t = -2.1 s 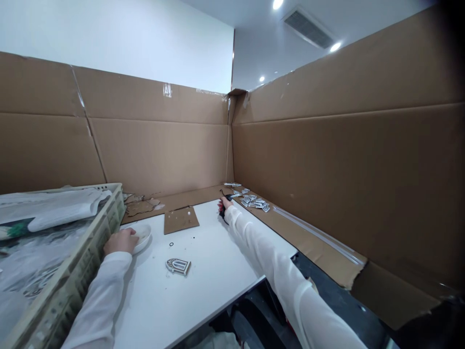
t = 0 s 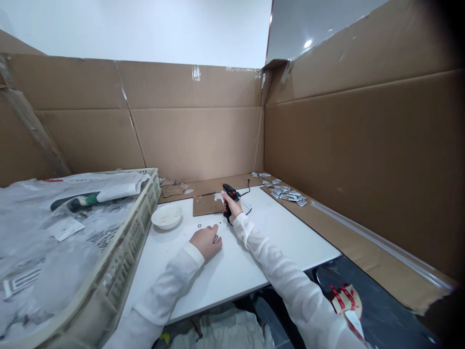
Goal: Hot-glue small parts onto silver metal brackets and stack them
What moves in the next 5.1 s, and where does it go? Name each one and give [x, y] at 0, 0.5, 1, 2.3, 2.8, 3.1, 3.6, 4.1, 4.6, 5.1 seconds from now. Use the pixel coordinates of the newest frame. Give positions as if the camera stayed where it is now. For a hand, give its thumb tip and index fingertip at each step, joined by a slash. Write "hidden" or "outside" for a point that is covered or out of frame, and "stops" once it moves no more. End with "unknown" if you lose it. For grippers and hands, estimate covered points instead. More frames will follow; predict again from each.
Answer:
black and orange hot glue gun: [230, 195] [219, 202] [214, 207] [219, 196] [242, 188] [231, 195] [210, 207] stops
arched silver metal bracket: [214, 238] [203, 218] [204, 217] [203, 210] [193, 215] [187, 212] [192, 207] stops
left hand: [220, 239]/[218, 237] [199, 215]/[198, 217] [204, 218]/[201, 210] [203, 215]/[201, 207] [194, 207]/[193, 212] [186, 205]/[185, 210] [197, 208]/[194, 207] stops
right hand: [222, 193]/[225, 199] [210, 205]/[215, 211] [206, 212]/[209, 213] [212, 199]/[216, 201] [237, 185]/[232, 192] unknown

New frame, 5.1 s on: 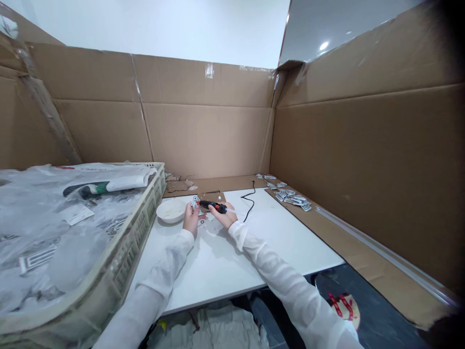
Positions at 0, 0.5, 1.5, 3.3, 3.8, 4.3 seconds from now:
black and orange hot glue gun: [214, 206] [227, 197] [214, 207] [254, 187] [245, 195] [238, 196]
arched silver metal bracket: [195, 203] [199, 203] [199, 211] [238, 186] hidden hidden
right hand: [208, 206]/[212, 213] [222, 194]/[221, 200] [209, 207]/[214, 216] [246, 185]/[248, 185] [238, 193]/[240, 194] [231, 199]/[233, 198]

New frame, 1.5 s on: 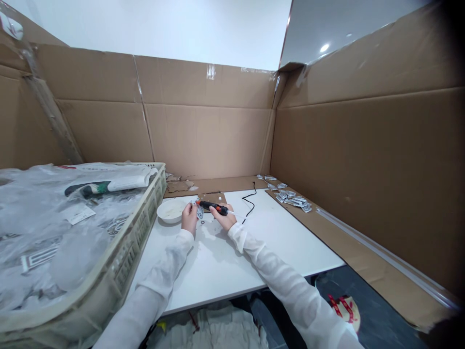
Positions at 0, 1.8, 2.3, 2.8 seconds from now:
black and orange hot glue gun: [215, 207] [254, 188] [246, 195] [238, 196]
arched silver metal bracket: [200, 211] [239, 187] hidden hidden
left hand: [199, 202]/[197, 209] [202, 212]/[199, 207] [202, 202]/[200, 201] [199, 203]/[199, 202]
right hand: [210, 207]/[215, 216] [247, 186]/[249, 186] [239, 193]/[241, 195] [232, 199]/[234, 199]

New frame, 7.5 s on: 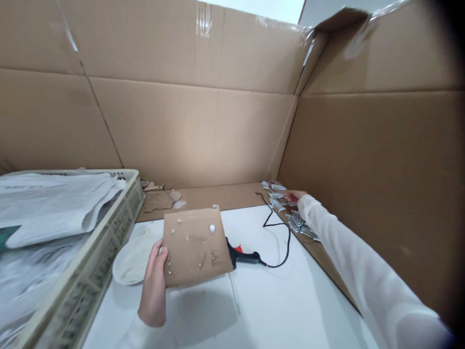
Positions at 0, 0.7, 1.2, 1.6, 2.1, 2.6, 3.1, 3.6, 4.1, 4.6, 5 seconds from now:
black and orange hot glue gun: [240, 256] [240, 256] [236, 256] [233, 257] [230, 257] [265, 273] outside outside stops
cardboard square with glue marks: [196, 246] hidden hidden hidden [166, 310] [192, 328] [204, 338] stops

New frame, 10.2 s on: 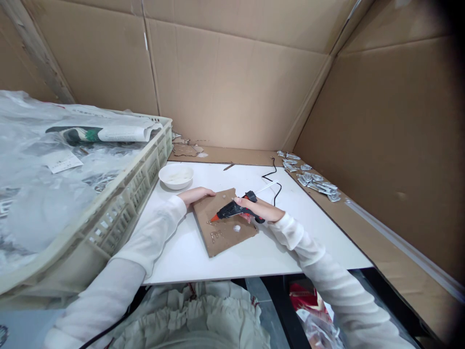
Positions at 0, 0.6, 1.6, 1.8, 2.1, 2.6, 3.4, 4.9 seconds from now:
black and orange hot glue gun: [233, 209] [234, 208] [236, 209] [236, 208] [237, 207] [242, 202] [274, 170] [267, 172]
cardboard square with glue marks: [224, 222] [224, 222] [224, 222] [224, 222] [223, 222] [223, 222] [220, 187] [225, 175]
left hand: [219, 194]/[219, 202] [218, 195]/[220, 203] [218, 194]/[220, 201] [219, 194]/[220, 201] [219, 195]/[220, 203] [219, 194]/[221, 201] [207, 181]/[211, 181] [212, 188]/[218, 181]
right hand: [234, 199]/[247, 218] [234, 199]/[246, 217] [236, 197]/[248, 217] [236, 197]/[248, 216] [237, 196]/[250, 215] [242, 192]/[253, 212] [281, 162]/[265, 175] [256, 175]/[257, 177]

